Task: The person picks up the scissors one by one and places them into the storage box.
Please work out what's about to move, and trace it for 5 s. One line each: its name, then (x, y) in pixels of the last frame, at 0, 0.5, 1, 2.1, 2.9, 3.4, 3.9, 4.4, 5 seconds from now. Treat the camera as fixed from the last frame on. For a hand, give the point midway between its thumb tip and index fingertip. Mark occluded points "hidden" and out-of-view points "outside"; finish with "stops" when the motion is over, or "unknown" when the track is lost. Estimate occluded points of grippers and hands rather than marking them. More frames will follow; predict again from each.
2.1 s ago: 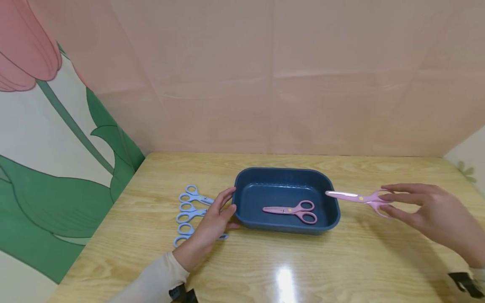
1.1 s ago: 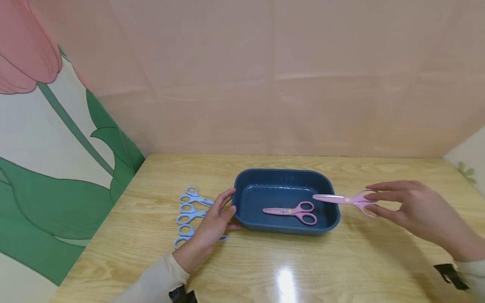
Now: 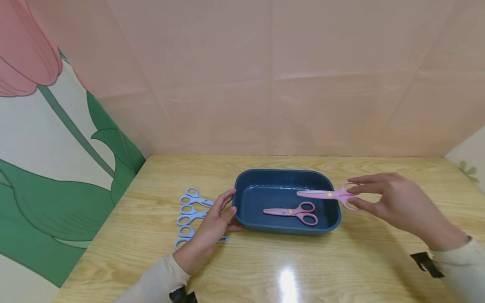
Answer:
pink scissors: (330, 195) (326, 197) (325, 199) (315, 204) (310, 208) (308, 210) (305, 211) (303, 211) (299, 216)
right hand: (358, 200) (355, 204) (352, 206) (341, 204) (332, 207) (332, 209) (330, 211) stops

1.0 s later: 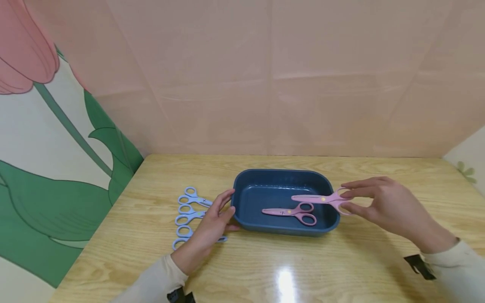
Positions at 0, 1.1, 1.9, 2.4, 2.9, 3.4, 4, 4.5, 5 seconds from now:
pink scissors: (324, 199) (314, 204) (309, 208) (307, 210) (304, 211) (302, 212) (297, 216) (294, 223) (294, 223)
right hand: (351, 206) (340, 204) (331, 207) (331, 209) (329, 211) (327, 213) (326, 212) (332, 204) (342, 191)

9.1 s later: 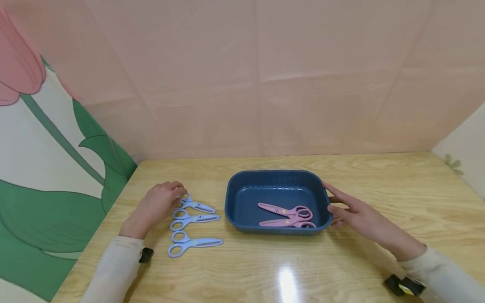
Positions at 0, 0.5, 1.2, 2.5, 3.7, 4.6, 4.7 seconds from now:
light blue scissors: (191, 204) (191, 204) (192, 204) (192, 194) stops

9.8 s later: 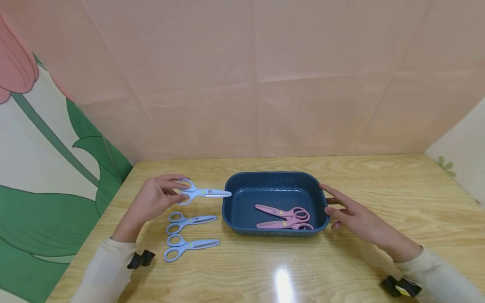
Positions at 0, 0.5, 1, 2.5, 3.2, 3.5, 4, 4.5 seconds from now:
light blue scissors: (201, 193) (203, 195) (204, 197) (223, 201) (228, 203) (231, 205) (235, 205) (241, 205)
left hand: (198, 194) (201, 195) (202, 197) (220, 200) (225, 203) (228, 203) (235, 203) (238, 203)

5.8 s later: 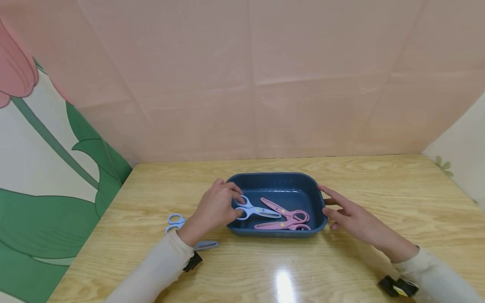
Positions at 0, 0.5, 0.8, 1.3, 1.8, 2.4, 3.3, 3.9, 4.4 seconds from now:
left hand: (252, 210) (255, 212) (255, 212) (252, 211) (237, 203) (208, 208) (188, 240) (186, 251) (184, 253)

